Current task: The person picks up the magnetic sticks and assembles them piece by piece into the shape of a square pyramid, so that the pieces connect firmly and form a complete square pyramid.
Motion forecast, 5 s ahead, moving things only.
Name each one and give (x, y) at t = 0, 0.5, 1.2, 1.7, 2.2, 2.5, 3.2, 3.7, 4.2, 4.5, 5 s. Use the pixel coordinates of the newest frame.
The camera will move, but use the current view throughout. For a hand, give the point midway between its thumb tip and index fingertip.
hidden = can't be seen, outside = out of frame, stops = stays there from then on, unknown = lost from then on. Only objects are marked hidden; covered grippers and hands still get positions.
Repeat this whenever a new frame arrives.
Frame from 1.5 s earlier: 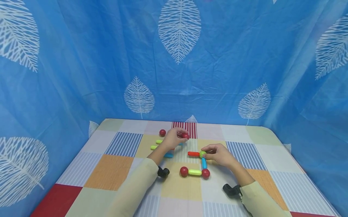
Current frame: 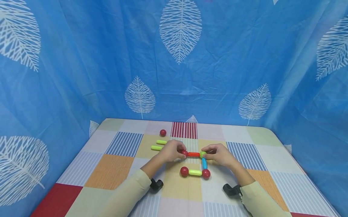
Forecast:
blue magnetic stick: (170, 156) (170, 156) (169, 155) (169, 156) (173, 159) (175, 162) (181, 161) (184, 162) stops
left hand: (187, 156) (178, 151) (172, 157) (172, 158) (177, 160) (180, 161) (185, 161) (188, 161) (188, 162) (184, 160) (173, 153)

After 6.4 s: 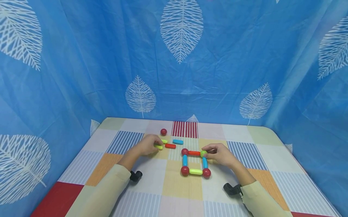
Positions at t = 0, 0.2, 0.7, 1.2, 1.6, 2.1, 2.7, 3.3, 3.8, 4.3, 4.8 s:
yellow-green magnetic stick: (159, 147) (159, 148) (159, 147) (165, 149) (171, 151) (177, 155) (185, 163) (186, 164) (186, 164) (186, 164) (192, 166)
left hand: (162, 149) (163, 149) (163, 149) (169, 151) (174, 153) (180, 157) (188, 164) (189, 165) (185, 159) (186, 151) (182, 156)
right hand: (204, 154) (204, 154) (204, 154) (204, 154) (204, 154) (204, 154) (204, 154) (204, 154) (204, 157) (203, 167) (207, 164)

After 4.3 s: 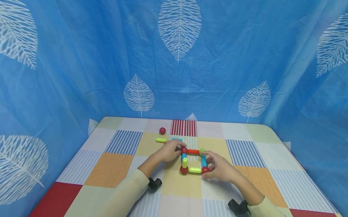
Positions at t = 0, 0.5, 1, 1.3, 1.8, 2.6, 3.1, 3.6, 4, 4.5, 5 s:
red magnetic ball: (184, 150) (179, 154) (178, 155) stops
blue magnetic stick: (184, 156) (184, 162) stops
yellow-green magnetic stick: (185, 163) (191, 165) stops
left hand: (185, 150) (181, 155) (180, 157) (180, 157) (174, 151) (171, 144) (174, 146) (174, 147) (176, 147) (177, 143) (179, 147)

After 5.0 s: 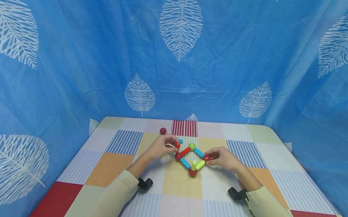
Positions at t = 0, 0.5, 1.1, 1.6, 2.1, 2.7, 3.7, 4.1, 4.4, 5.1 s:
red magnetic ball: (178, 157) (178, 157) (179, 162) (180, 167) (185, 172) (189, 172) stops
blue magnetic stick: (185, 163) (185, 163) (188, 167) (190, 170) (195, 167) (197, 164) stops
yellow-green magnetic stick: (194, 165) (194, 165) (199, 167) (203, 166) (206, 158) (204, 153) stops
red magnetic stick: (177, 146) (179, 150) (180, 156) (181, 160) (187, 164) (191, 164) stops
left hand: (180, 147) (181, 151) (179, 156) (184, 148) (180, 151) (178, 157) (168, 144) stops
right hand: (206, 161) (206, 161) (207, 157) (207, 169) (206, 163) (204, 160) stops

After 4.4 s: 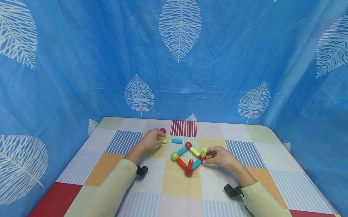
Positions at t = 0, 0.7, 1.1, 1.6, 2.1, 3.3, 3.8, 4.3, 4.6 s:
red magnetic ball: (189, 172) (189, 172) (189, 172) (189, 172) (189, 172) (197, 172) (195, 171) (201, 158) (201, 158)
blue magnetic stick: (196, 164) (196, 164) (196, 164) (196, 164) (196, 164) (199, 158) (197, 158) (194, 152) (194, 152)
yellow-green magnetic stick: (204, 152) (204, 152) (204, 152) (204, 152) (204, 152) (202, 147) (201, 147) (190, 139) (189, 139)
red magnetic stick: (190, 164) (190, 164) (190, 164) (190, 164) (190, 164) (198, 164) (197, 164) (203, 152) (203, 152)
yellow-green magnetic stick: (163, 140) (163, 141) (165, 140) (170, 142) (173, 146) (177, 157) (176, 158) (187, 162) (187, 163)
left hand: (165, 141) (166, 142) (168, 142) (173, 142) (176, 147) (178, 154) (183, 146) (176, 155) (176, 155)
right hand: (203, 160) (203, 160) (203, 160) (204, 160) (204, 159) (204, 155) (200, 173) (203, 160) (202, 160)

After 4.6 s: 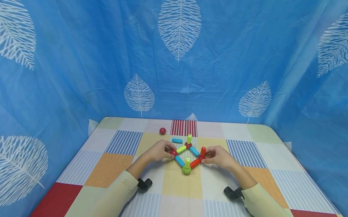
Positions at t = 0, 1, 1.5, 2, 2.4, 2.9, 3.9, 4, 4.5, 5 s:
red magnetic ball: (201, 158) (201, 158) (201, 158) (201, 158) (201, 158) (201, 158) (201, 158) (201, 158) (200, 151) (194, 144)
blue magnetic stick: (195, 151) (195, 151) (195, 151) (195, 151) (195, 151) (195, 151) (195, 151) (195, 151) (191, 146) (185, 143)
yellow-green magnetic stick: (189, 139) (189, 139) (189, 139) (189, 139) (189, 139) (189, 139) (189, 139) (189, 139) (184, 136) (177, 135)
red magnetic stick: (203, 151) (203, 151) (203, 151) (203, 151) (203, 151) (203, 151) (203, 151) (203, 151) (201, 143) (194, 137)
yellow-green magnetic stick: (188, 163) (188, 163) (188, 163) (188, 163) (188, 163) (188, 163) (188, 163) (188, 163) (192, 158) (195, 153)
blue magnetic stick: (177, 140) (177, 140) (178, 140) (179, 140) (178, 140) (175, 141) (174, 147) stops
left hand: (176, 155) (178, 143) (181, 142) (182, 142) (181, 141) (178, 142) (176, 149) (176, 149) (175, 153) (175, 157)
right hand: (202, 160) (203, 160) (203, 159) (203, 159) (203, 160) (203, 160) (202, 160) (202, 160) (204, 155) (195, 161)

